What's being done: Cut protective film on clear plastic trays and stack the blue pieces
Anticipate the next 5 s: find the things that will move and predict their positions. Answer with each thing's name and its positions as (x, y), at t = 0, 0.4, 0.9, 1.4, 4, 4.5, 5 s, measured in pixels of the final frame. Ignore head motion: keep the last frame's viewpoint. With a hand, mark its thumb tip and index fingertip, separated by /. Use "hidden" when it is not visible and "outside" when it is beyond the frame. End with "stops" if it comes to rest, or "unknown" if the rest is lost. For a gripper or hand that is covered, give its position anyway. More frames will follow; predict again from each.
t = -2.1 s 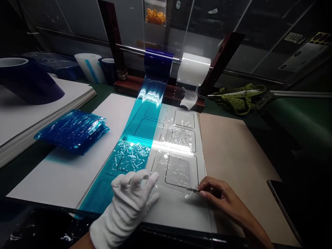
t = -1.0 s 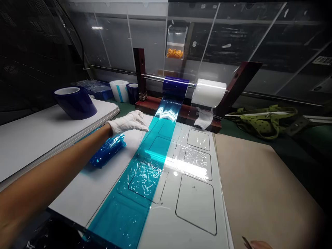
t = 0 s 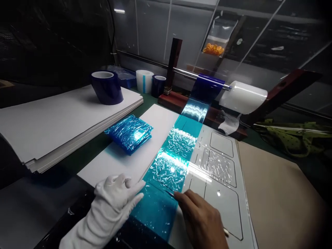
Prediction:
craft knife: (195, 211) (168, 190) (191, 204) (227, 205) (160, 180) (210, 206) (202, 209)
blue film-covered tray: (153, 210) (153, 210) (153, 210) (153, 210) hidden (129, 124) (129, 129)
left hand: (137, 191)/(138, 185) (132, 193)/(138, 185) (132, 194)/(135, 186) (159, 164)/(153, 158) unknown
right hand: (186, 203)/(174, 195) (160, 185)/(152, 185) (182, 197)/(171, 196) (211, 194)/(204, 190) (163, 181)/(159, 180) (211, 212)/(205, 201) (201, 207)/(200, 211)

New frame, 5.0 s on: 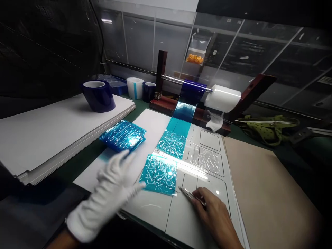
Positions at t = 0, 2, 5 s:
craft knife: (195, 198) hidden outside
blue film-covered tray: (160, 174) (129, 131) hidden
left hand: (144, 180)/(132, 150) (130, 122)/(116, 110) unknown

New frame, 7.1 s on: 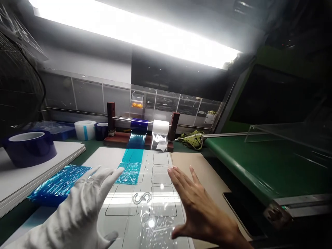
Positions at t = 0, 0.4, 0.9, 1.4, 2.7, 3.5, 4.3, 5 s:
craft knife: (193, 197) (193, 197) hidden hidden (196, 190) outside outside (201, 201)
clear plastic tray: (118, 202) (123, 208) (137, 198) (137, 217) hidden outside outside outside
clear plastic tray: (167, 201) (164, 201) (169, 196) (175, 209) (184, 170) stops
clear S-shaped plastic sprue: (142, 199) (143, 194) (153, 194) (157, 209) (171, 165) stops
left hand: (118, 219)/(118, 172) (133, 236)/(127, 178) (127, 207)/(141, 174) (136, 236)/(143, 181) unknown
right hand: (173, 242)/(169, 170) outside/(164, 177) (176, 208)/(162, 166) (183, 225)/(175, 177) (193, 187)/(193, 191) outside outside (192, 212)/(193, 193)

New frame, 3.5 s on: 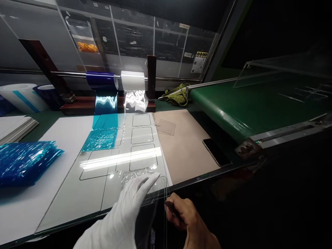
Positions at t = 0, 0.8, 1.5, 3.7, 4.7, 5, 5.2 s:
craft knife: (174, 210) (184, 211) (180, 151) (185, 151) stops
clear plastic tray: (155, 211) (165, 208) (132, 197) (138, 159) stops
clear plastic tray: (165, 127) (165, 127) (165, 127) (165, 123) (155, 177) (153, 183) (156, 184)
clear S-shaped plastic sprue: (152, 124) (152, 124) (152, 124) (153, 125) (176, 167) (169, 173) (167, 176)
left hand: (144, 194)/(156, 175) (167, 195)/(172, 172) (96, 184)/(152, 182) unknown
right hand: outside/(170, 226) (187, 245)/(187, 227) (169, 161)/(171, 146) (150, 119)/(155, 116) (184, 156)/(172, 156) (165, 168)/(163, 178) (163, 175)/(163, 185)

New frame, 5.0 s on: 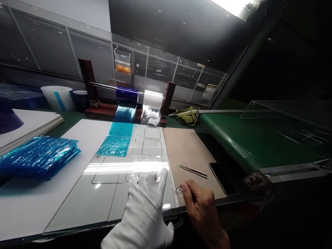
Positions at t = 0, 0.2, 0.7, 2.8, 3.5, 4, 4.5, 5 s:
craft knife: (193, 172) (193, 172) (193, 172) (191, 168) (176, 211) (185, 216) (193, 220) (208, 201)
clear plastic tray: (162, 199) (164, 202) (177, 206) hidden (158, 215) (170, 215) (179, 218) (176, 200)
clear S-shaped plastic sprue: (181, 191) (178, 194) (186, 201) hidden hidden hidden hidden hidden
left hand: (165, 216)/(163, 171) (162, 214)/(157, 182) (182, 226)/(166, 174) unknown
right hand: (183, 185)/(179, 195) (181, 191)/(178, 202) (189, 181)/(185, 199) (184, 161)/(185, 162) outside/(173, 224) outside/(181, 229) outside/(188, 233) (202, 220)/(198, 197)

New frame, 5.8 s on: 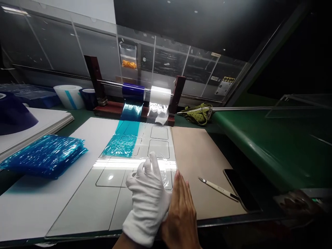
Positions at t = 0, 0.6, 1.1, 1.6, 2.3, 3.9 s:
craft knife: (219, 189) (219, 189) (219, 189) (219, 189) (185, 176) (196, 184)
clear plastic tray: (163, 176) (157, 151) (155, 146) stops
left hand: (167, 178)/(153, 155) (133, 182)/(97, 159) (133, 181)/(104, 160) (131, 181)/(105, 161) (116, 208)/(134, 187) (128, 170)/(135, 166)
right hand: (166, 206)/(178, 175) (164, 161)/(165, 133) (162, 154)/(159, 131) (177, 155)/(177, 140) (182, 175)/(180, 180) (182, 183)/(182, 191)

